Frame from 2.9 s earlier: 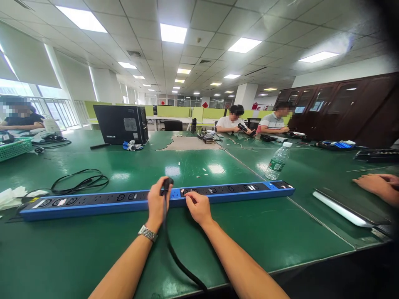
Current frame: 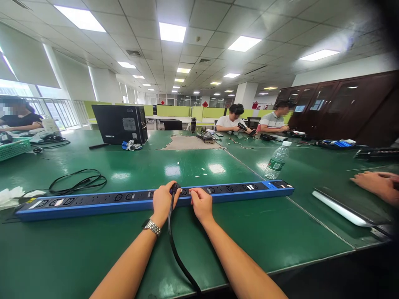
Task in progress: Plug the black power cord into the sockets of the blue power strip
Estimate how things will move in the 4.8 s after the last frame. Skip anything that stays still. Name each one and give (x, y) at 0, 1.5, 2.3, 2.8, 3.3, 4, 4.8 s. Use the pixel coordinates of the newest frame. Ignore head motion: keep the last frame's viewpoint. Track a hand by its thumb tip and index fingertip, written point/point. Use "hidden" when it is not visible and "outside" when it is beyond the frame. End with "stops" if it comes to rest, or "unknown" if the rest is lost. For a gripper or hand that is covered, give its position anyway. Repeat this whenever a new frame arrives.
black power cord with plug: (174, 189) (191, 197) (211, 189) (208, 189) stops
left hand: (179, 188)/(176, 183) (184, 199)/(188, 191) (178, 194)/(178, 187) (179, 195)/(180, 189) stops
right hand: (192, 191)/(188, 192) (186, 192)/(186, 194) (207, 184)/(211, 192) (203, 186)/(206, 189) (204, 185)/(206, 192) (203, 186)/(207, 191) (201, 188)/(206, 191)

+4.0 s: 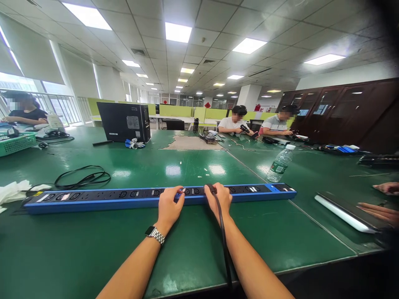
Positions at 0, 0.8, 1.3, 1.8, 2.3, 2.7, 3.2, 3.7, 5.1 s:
black power cord with plug: (212, 189) (210, 191) (208, 192) (210, 189) (189, 193) (170, 188) (175, 192) stops
left hand: (183, 194)/(184, 188) (182, 194)/(184, 189) (182, 194)/(184, 189) (184, 195)/(185, 186) (191, 199)/(190, 187) (177, 187)/(172, 181) (178, 191)/(178, 184) (175, 195)/(179, 185) (175, 194)/(177, 186)
right hand: (206, 187)/(210, 191) (205, 188)/(209, 191) (203, 190)/(209, 191) (204, 187)/(209, 187) (190, 195)/(190, 191) (194, 192)/(195, 190) (197, 191)/(196, 196) (194, 193)/(193, 197) (194, 192)/(193, 197)

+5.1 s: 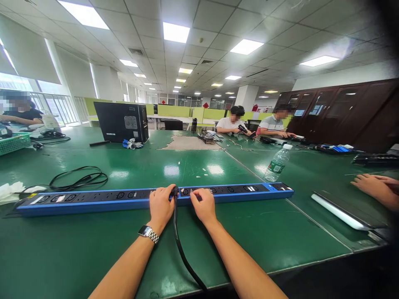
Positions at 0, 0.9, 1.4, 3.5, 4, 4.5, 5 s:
black power cord with plug: (175, 191) (174, 192) (136, 185) (142, 193) stops
left hand: (173, 194)/(175, 186) (174, 192)/(174, 186) (142, 185)/(139, 180) unknown

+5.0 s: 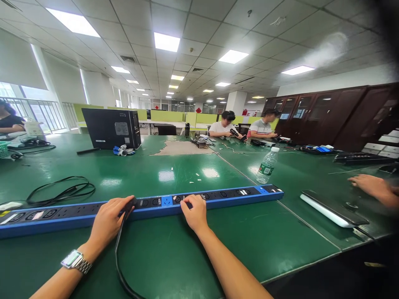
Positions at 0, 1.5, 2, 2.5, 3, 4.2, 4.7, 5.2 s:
black power cord with plug: (130, 205) (167, 200) (166, 201) (205, 190) (205, 193) (199, 197) (200, 197) (194, 198)
left hand: (134, 208)/(134, 198) (160, 203)/(164, 192) (162, 209)/(165, 194) (165, 210)/(164, 193) (165, 209)/(163, 194) (165, 209)/(164, 194) (165, 210)/(164, 194) (171, 210)/(169, 192)
right hand: (184, 201)/(183, 207) (164, 201)/(168, 195) (167, 199)/(168, 197) (200, 186)/(198, 188) (201, 189)/(198, 191) (194, 195)/(198, 194) (194, 195)/(199, 195) (188, 198)/(193, 192)

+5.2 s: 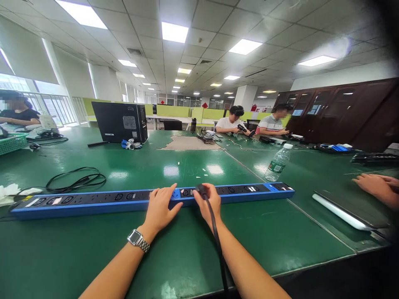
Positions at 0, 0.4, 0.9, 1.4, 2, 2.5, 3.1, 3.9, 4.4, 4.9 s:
black power cord with plug: (202, 191) (182, 196) (151, 190) (159, 191) (135, 192) (137, 193) (140, 193) stops
left hand: (179, 202)/(177, 185) (181, 202)/(181, 188) (156, 186)/(154, 181) (163, 190)/(160, 182) (142, 188)/(143, 186) (143, 190)/(143, 185) (146, 192)/(146, 185) (149, 193)/(144, 191) (146, 191)/(139, 191) (146, 191)/(140, 193)
right hand: (196, 191)/(201, 186) (183, 203)/(182, 193) (194, 193)/(194, 188) (193, 193)/(192, 190) (195, 191)/(193, 192) (195, 191)/(192, 194) stops

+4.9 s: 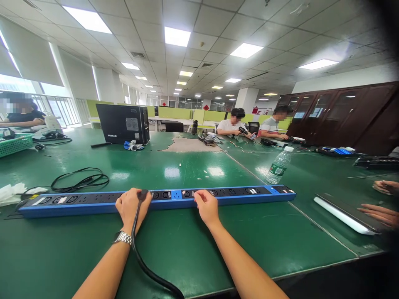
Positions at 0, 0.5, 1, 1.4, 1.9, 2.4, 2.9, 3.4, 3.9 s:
left hand: (148, 192)/(143, 194) (149, 194)/(142, 193) (148, 194)/(145, 191) (149, 194)/(145, 189) (149, 194)/(146, 188) (149, 193)/(146, 187) (147, 194)/(146, 188) (147, 192)/(145, 187) (154, 191)/(152, 188)

